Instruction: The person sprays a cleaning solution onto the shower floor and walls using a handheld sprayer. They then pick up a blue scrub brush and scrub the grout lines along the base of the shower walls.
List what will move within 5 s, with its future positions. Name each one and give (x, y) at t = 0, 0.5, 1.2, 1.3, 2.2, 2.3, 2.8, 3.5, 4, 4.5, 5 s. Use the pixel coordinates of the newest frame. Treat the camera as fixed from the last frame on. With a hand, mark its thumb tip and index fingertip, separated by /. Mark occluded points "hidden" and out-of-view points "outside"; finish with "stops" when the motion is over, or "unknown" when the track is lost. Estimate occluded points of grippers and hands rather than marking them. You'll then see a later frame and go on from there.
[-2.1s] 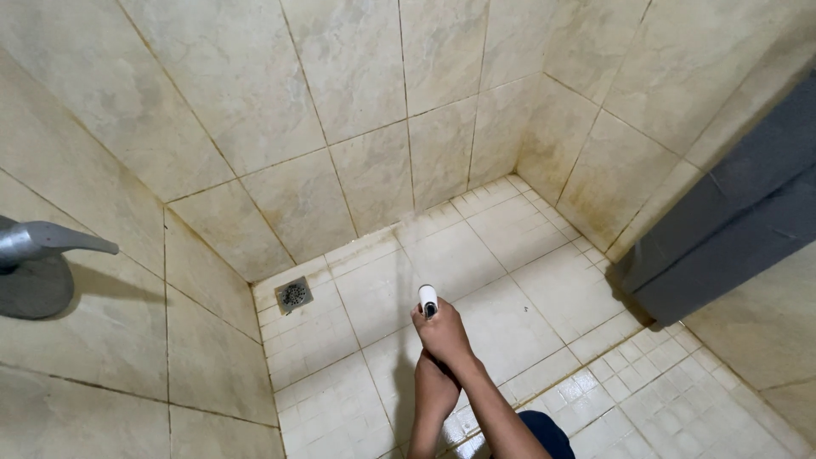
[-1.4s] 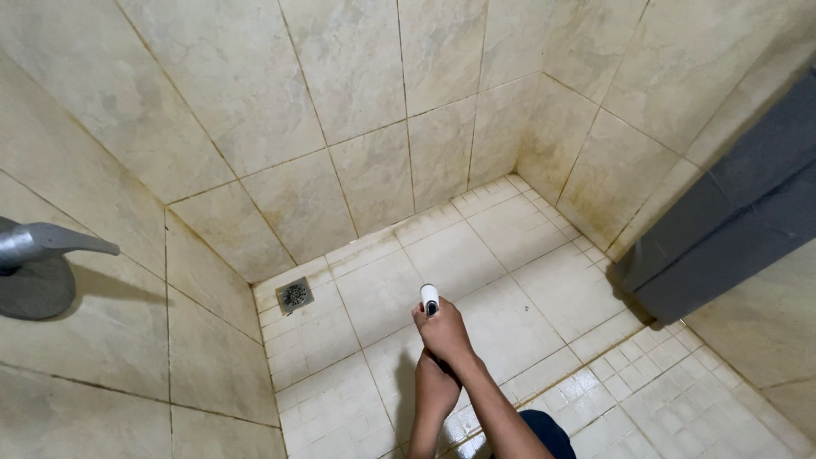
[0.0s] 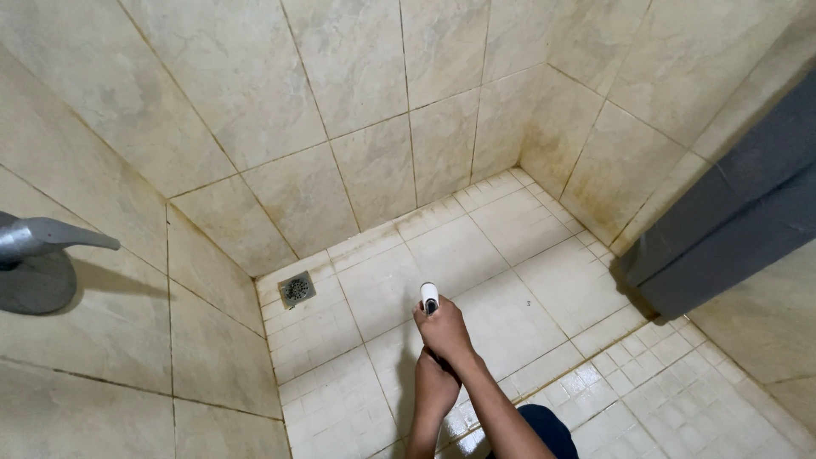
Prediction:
white handheld bidet sprayer: (430, 300) (429, 301) (417, 298) (412, 295) (360, 262) (355, 261) (386, 265) (285, 309) (272, 305) (316, 338) (375, 436)
left hand: (460, 357)/(449, 345) (463, 355)/(449, 345) (451, 348)/(434, 334) (448, 344)/(428, 328) (392, 334)/(369, 312) (391, 323)/(376, 309) (393, 286)/(392, 276) (310, 352)/(309, 354) (341, 335)/(294, 343) (459, 381)/(416, 385) (464, 455)/(418, 452)
right hand: (416, 308)/(422, 314) (415, 310)/(420, 314) (402, 306)/(410, 309) (398, 304)/(405, 305) (321, 290)/(341, 286) (315, 293)/(336, 289) (364, 287)/(386, 273) (224, 294)/(229, 281) (240, 314)/(244, 304) (315, 360)/(309, 342) outside

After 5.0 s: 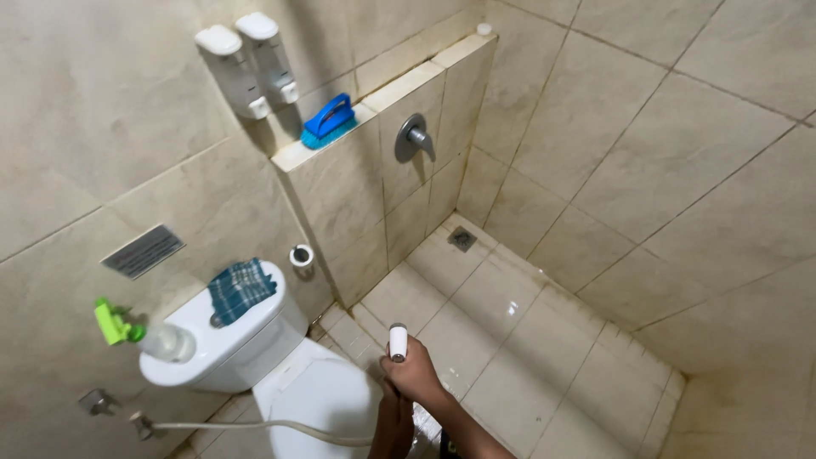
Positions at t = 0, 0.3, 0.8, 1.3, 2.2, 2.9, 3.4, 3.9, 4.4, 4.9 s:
white handheld bidet sprayer: (398, 344) (364, 397) (354, 415) (321, 424) outside outside outside outside (120, 417) (130, 406)
left hand: (404, 387)/(398, 367) (367, 451)/(368, 433) outside/(352, 442) (346, 442)/(338, 415) outside/(261, 453) outside outside outside/(160, 456) (144, 434)/(148, 425) (154, 418)/(153, 414)
right hand: (386, 359)/(390, 356) (346, 415)/(354, 412) (326, 442)/(335, 440) (295, 445)/(305, 436) outside outside outside outside/(93, 447) (75, 423)/(77, 398) (98, 411)/(97, 387)

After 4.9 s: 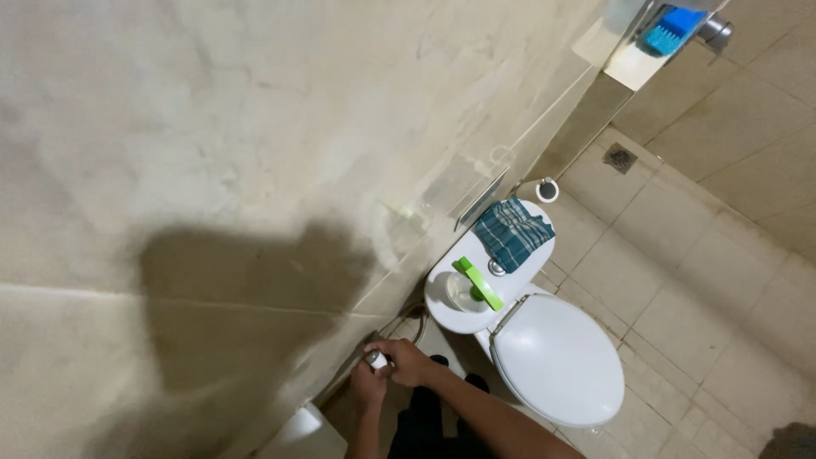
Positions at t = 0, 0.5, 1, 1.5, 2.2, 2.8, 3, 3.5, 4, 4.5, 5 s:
white handheld bidet sprayer: (376, 361) (372, 352) (373, 358) (374, 357) (391, 333) (370, 352) (367, 358) (374, 370) (374, 379) hidden hidden
left hand: (381, 365)/(376, 360) (381, 354)/(374, 342) (380, 365)/(372, 357) (381, 370)/(374, 359) (373, 353)/(372, 345) (375, 362)/(364, 364) (375, 366)/(364, 368) (379, 372)/(373, 361) (372, 373)/(372, 350) (408, 377)/(412, 364) (531, 423)/(534, 408)
right hand: (378, 375)/(366, 352) (374, 365)/(365, 345) (378, 363)/(364, 345) (374, 370)/(371, 347) (388, 338)/(389, 320) (375, 367)/(365, 344) (372, 377)/(364, 353) (377, 384)/(369, 359) (383, 380)/(381, 358) (423, 386)/(421, 369) (570, 429)/(586, 413)

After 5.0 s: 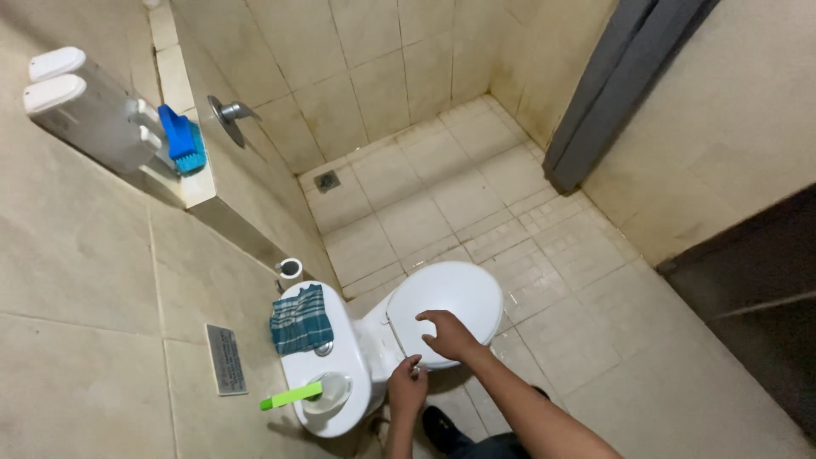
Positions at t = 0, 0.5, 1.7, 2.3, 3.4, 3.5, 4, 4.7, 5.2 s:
blue scrub brush: (182, 140) (182, 140) (182, 140) (182, 140) (182, 140) (182, 140) (182, 140) (182, 140) (192, 112)
left hand: (425, 366)/(418, 357) (517, 262)/(503, 249) (459, 166)/(442, 155) (445, 102)/(429, 94) (364, 48)/(349, 43) (343, 42)/(328, 37) (254, 56)/(238, 54) (191, 67)/(171, 69) (179, 67)/(160, 71)
right hand: (425, 341)/(419, 322) (574, 225)/(577, 203) (490, 111)/(484, 99) (453, 51)/(445, 45) outside outside (260, 14)/(252, 10) (181, 31)/(164, 26) (167, 45)/(147, 38)

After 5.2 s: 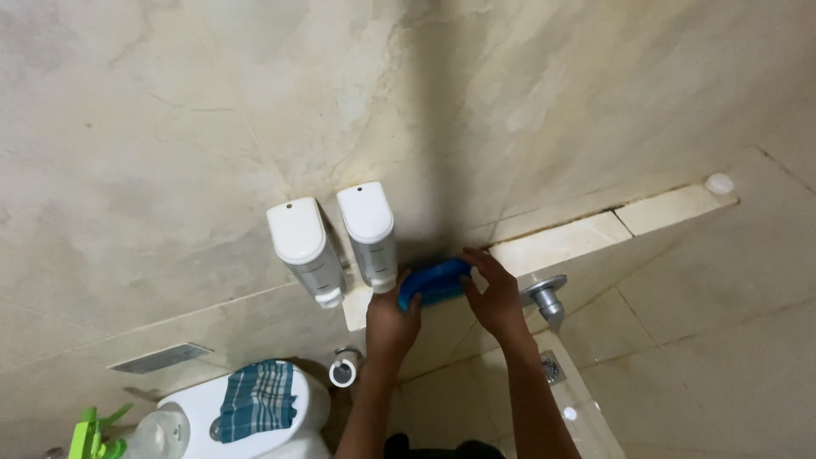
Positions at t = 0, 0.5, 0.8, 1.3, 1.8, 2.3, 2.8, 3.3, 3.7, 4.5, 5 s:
blue scrub brush: (435, 283) (446, 294) (448, 295) (482, 299) (550, 373) outside outside outside outside outside outside
left hand: (418, 299)/(409, 272) (441, 315)/(428, 284) (447, 319)/(433, 289) (491, 322)/(482, 292) (531, 391)/(539, 356) outside outside outside outside unknown
right hand: (463, 277)/(464, 251) (483, 275)/(471, 257) (489, 277)/(476, 262) (527, 282)/(518, 266) (607, 388)/(604, 363) outside outside outside outside unknown

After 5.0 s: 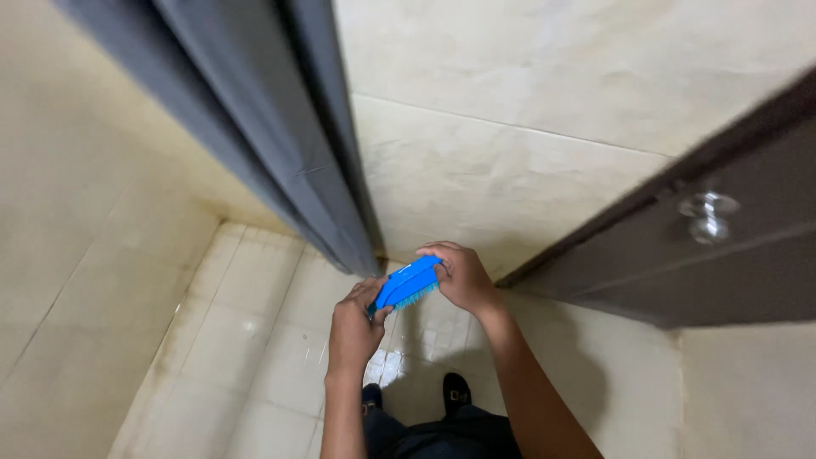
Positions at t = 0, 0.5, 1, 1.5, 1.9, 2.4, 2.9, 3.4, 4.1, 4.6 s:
blue scrub brush: (407, 284) (475, 301) (529, 313) (573, 294) (583, 277) (602, 268) (564, 266) (496, 286) (468, 298) (450, 281)
left hand: (388, 309)/(384, 278) (448, 313)/(463, 289) (505, 323)/(520, 298) (555, 310)/(565, 283) (562, 286)/(574, 255) (580, 276)/(599, 250) (545, 276)/(560, 250) (498, 314)/(486, 284) (461, 326)/(454, 297) (437, 305)/(435, 281)
right hand: (438, 267)/(421, 252) (514, 306)/(504, 282) (566, 316)/(558, 294) (607, 287)/(593, 271) (613, 274)/(604, 256) (634, 276)/(625, 254) (593, 267)/(579, 245) (510, 262)/(496, 246) (482, 276)/(463, 264) (471, 267)/(453, 254)

